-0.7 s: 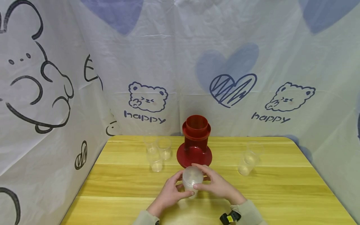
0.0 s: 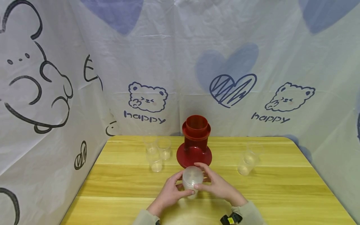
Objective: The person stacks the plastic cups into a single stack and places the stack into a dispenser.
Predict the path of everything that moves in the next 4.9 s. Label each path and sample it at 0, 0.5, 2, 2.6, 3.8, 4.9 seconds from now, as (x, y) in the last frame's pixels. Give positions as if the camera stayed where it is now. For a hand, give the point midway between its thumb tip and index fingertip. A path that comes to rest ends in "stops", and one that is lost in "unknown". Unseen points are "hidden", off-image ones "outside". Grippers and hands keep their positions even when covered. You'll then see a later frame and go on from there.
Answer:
clear plastic cup: (246, 163) (246, 163) (246, 163) (246, 163) (246, 163) (239, 167)
right hand: (192, 170) (194, 170) (248, 152) (248, 155) (244, 157) (238, 157)

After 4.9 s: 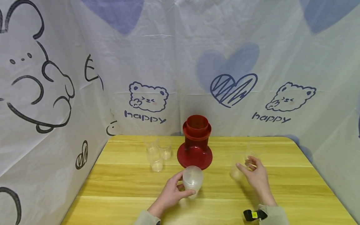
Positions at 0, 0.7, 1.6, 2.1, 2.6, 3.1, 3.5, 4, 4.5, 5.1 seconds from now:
clear plastic cup: (239, 166) (226, 165) (213, 162) (202, 163) (197, 167) (195, 170) (193, 173) (193, 175) stops
right hand: (238, 156) (226, 155) (215, 154) (206, 156) (199, 160) (196, 163) (194, 165) (192, 168) (192, 170) (193, 171)

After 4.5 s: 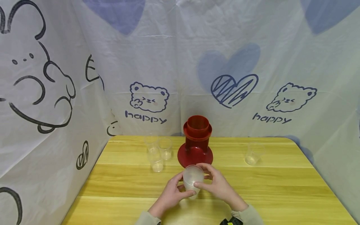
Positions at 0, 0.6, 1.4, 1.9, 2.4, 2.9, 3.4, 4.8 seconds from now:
right hand: (193, 170) (194, 171) (194, 170) (207, 160) (228, 148) (245, 143) (255, 141) (251, 146)

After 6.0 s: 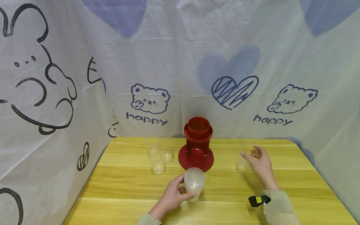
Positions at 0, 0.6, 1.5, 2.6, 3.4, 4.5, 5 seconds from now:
clear plastic cup: (245, 157) (238, 154) (218, 155) (199, 167) (196, 174) (195, 178) (195, 179)
right hand: (244, 146) (237, 143) (217, 147) (200, 159) (196, 167) (194, 172) (194, 173)

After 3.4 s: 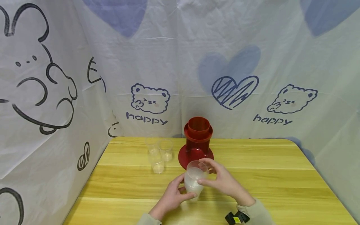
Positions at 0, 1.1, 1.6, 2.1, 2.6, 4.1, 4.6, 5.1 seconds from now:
left hand: (194, 179) (193, 178) (190, 178) (174, 171) (157, 161) (157, 154) stops
right hand: (196, 167) (194, 172) (194, 172) (194, 173) stops

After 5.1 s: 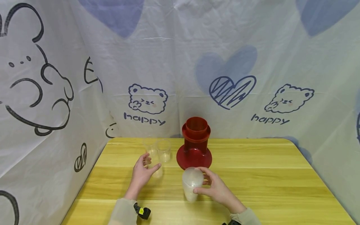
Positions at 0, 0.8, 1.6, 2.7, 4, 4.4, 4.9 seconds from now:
clear plastic cup: (155, 163) (161, 156) (179, 161) (190, 171) (192, 177) stops
left hand: (155, 156) (160, 150) (175, 155) (186, 165) (189, 172) stops

